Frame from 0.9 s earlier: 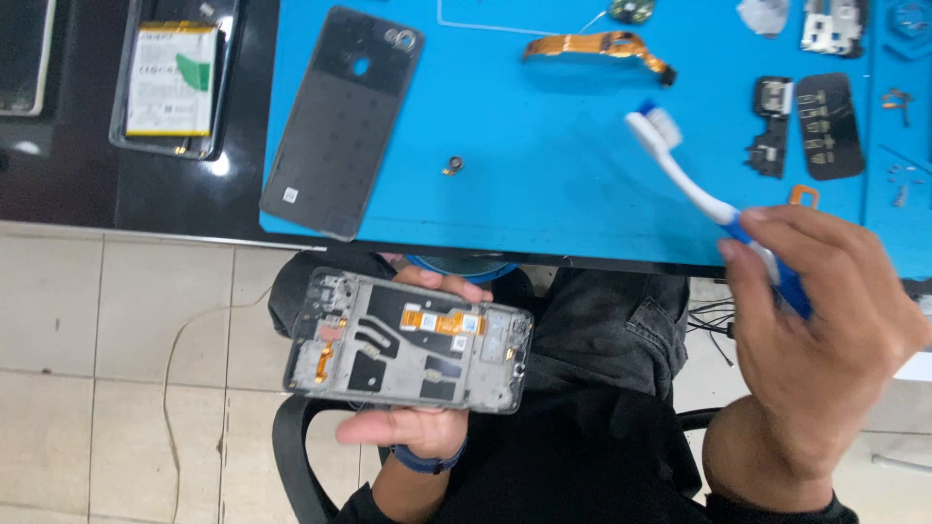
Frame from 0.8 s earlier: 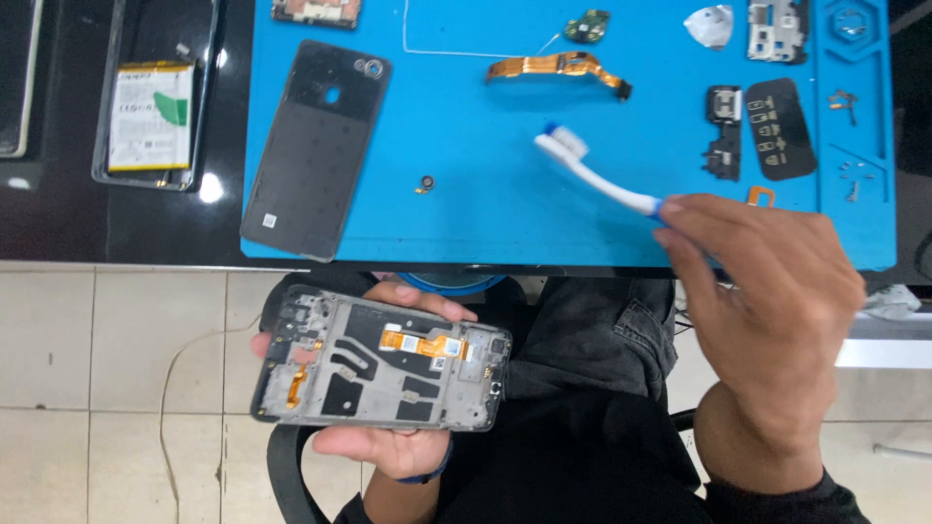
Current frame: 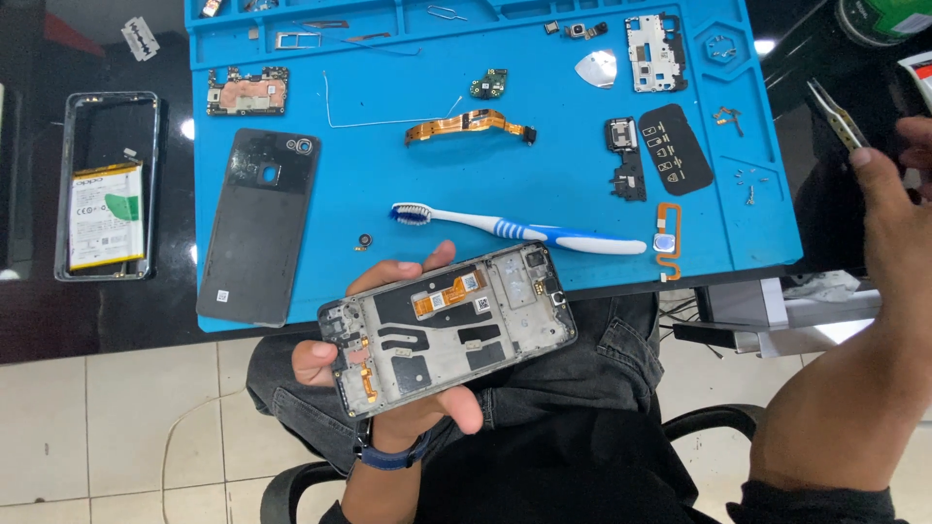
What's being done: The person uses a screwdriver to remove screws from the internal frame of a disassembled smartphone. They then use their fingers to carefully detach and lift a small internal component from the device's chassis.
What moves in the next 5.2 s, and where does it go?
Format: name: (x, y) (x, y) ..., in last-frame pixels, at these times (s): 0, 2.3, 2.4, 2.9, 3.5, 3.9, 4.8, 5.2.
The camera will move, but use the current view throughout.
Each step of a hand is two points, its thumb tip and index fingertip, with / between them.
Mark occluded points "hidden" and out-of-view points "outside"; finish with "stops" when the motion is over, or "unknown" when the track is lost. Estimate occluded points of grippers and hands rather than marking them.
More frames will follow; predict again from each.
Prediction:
blue and yellow electric screwdriver: hidden hidden hidden (588, 467) (568, 459) (573, 454) (572, 440) (576, 440)
left hand: (482, 424)/(345, 347) (498, 397)/(350, 332) (499, 396)/(345, 335) (487, 389)/(347, 344) (480, 395)/(357, 333) (481, 396)/(355, 330) (483, 394)/(368, 319) (483, 390)/(377, 314)

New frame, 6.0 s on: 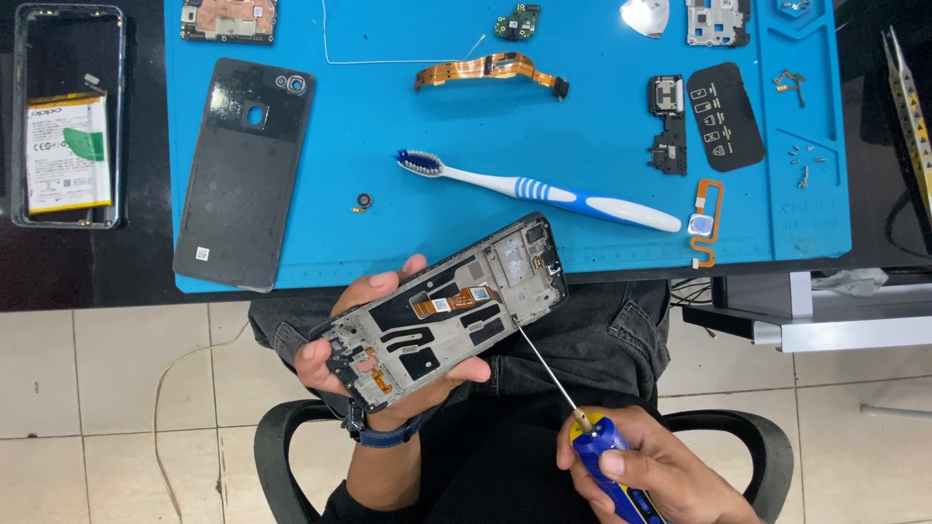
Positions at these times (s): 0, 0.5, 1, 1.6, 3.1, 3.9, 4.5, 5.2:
disassembled smartphone chassis: (447, 311) (450, 343) (450, 342) (434, 320) (433, 315) (438, 314) (434, 315) (446, 319)
blue and yellow electric screwdriver: (600, 444) (616, 458) (606, 466) (583, 453) (589, 456) (584, 449) (587, 452) (571, 408)
left hand: (487, 381)/(352, 328) (487, 416)/(372, 408) (370, 406)/(407, 330) (491, 360)/(418, 285) (488, 363)/(410, 284) (486, 368)/(377, 298) (485, 372)/(402, 299) (460, 403)/(368, 322)
right hand: (600, 453)/(565, 471) (619, 458)/(584, 488) (604, 472)/(571, 492) (566, 460)/(542, 461) (578, 470)/(553, 475) (575, 464)/(548, 467) (576, 463)/(550, 471) (556, 418)/(534, 424)

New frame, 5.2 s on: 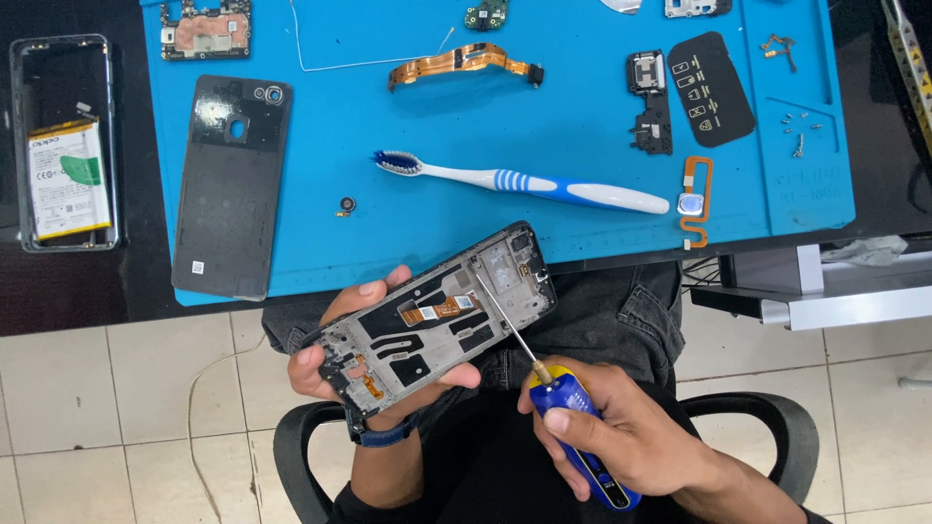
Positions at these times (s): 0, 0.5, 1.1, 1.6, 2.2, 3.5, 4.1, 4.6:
disassembled smartphone chassis: (430, 319) (425, 312) (424, 314) (426, 313) (429, 314) (437, 315) (394, 347) (396, 343)
blue and yellow electric screwdriver: (561, 400) (558, 398) (550, 394) (547, 392) (558, 391) (560, 446) (529, 484) (518, 487)
left hand: (451, 401)/(350, 327) (445, 388)/(351, 318) (365, 404)/(352, 304) (405, 408)/(340, 312) (451, 391)/(341, 327) (477, 389)/(332, 329) (304, 370)/(332, 255) (314, 375)/(346, 257)
right hand: (543, 411)/(526, 418) (544, 409)/(524, 417) (535, 403)/(517, 412) (533, 401)/(513, 411) (546, 400)/(523, 412) (547, 460)/(533, 468) (504, 512)/(505, 497) (491, 517)/(494, 500)

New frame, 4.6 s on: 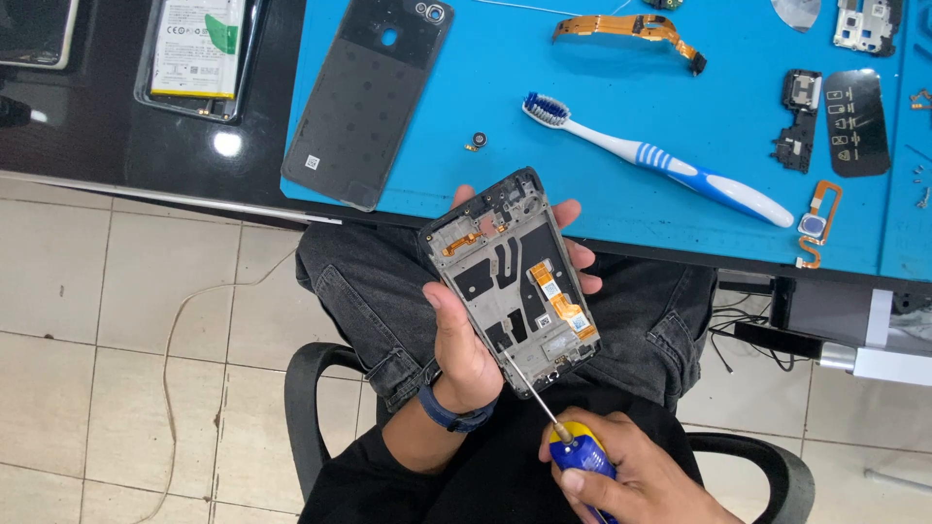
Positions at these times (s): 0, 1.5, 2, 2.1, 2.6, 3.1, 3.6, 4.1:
blue and yellow electric screwdriver: (578, 456) (573, 458) (569, 455) (570, 453) (565, 455) (566, 451) stops
right hand: (554, 476)/(543, 465) (550, 473)/(536, 466) (546, 469)/(535, 461) (549, 470)/(535, 462) (544, 471)/(532, 461) (545, 466)/(529, 458) stops

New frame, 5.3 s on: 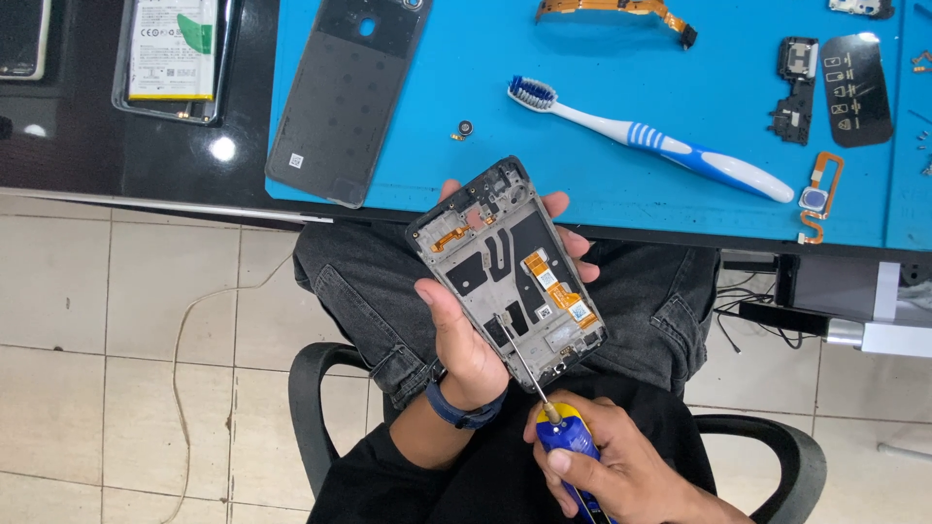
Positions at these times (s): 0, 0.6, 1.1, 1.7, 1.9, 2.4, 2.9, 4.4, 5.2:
blue and yellow electric screwdriver: (565, 440) (566, 441) (569, 442) (571, 445) (573, 450) (573, 448) (573, 448) (572, 444) (645, 465)
left hand: (420, 286)/(460, 185) (416, 284)/(458, 180) (418, 284)/(461, 178) (419, 283)/(459, 177) (419, 283)/(458, 179) (415, 283)/(455, 177) (417, 282)/(459, 177) (419, 286)/(464, 180) (445, 359)/(369, 253)
right hand: (547, 456)/(529, 447) (546, 457)/(531, 451) (547, 458)/(532, 450) (550, 461)/(534, 455) (550, 468)/(537, 459) (554, 463)/(537, 457) (553, 464)/(536, 458) (552, 460)/(537, 454) (661, 488)/(603, 487)

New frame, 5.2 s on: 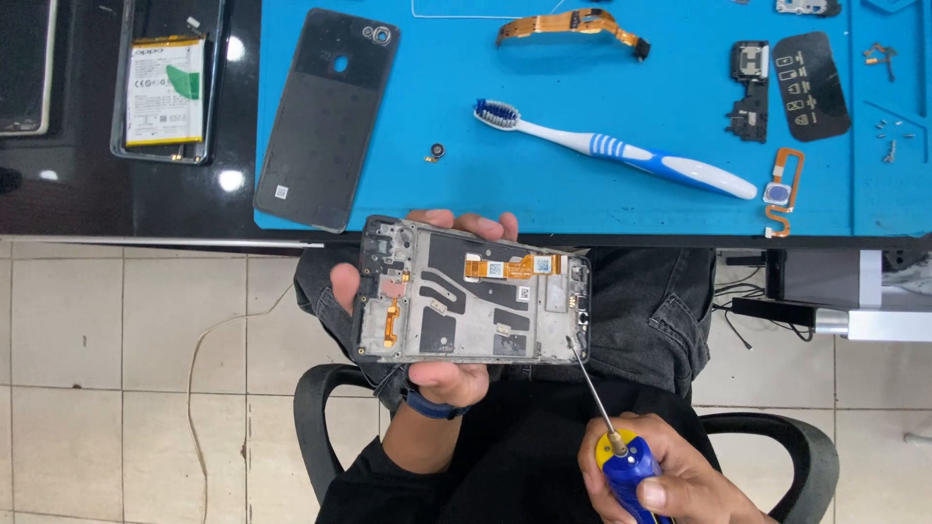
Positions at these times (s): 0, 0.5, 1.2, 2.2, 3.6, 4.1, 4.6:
disassembled smartphone chassis: (473, 291) (565, 259) (580, 231) (575, 232) (601, 257) (607, 265) (613, 268)
blue and yellow electric screwdriver: (631, 466) (650, 434) (633, 408) (620, 413) (644, 414) (639, 422) (656, 416)
left hand: (421, 372)/(346, 275) (554, 344)/(487, 267) (534, 265)/(573, 252) (547, 271)/(586, 259) (614, 323)/(597, 295) (646, 335)/(600, 273) (647, 325)/(535, 236)
right hand: (642, 487)/(595, 491) (672, 433)/(627, 474) (648, 404)/(606, 436) (624, 413)/(585, 433) (648, 423)/(602, 415) (645, 424)/(598, 424) (650, 416)/(614, 420)

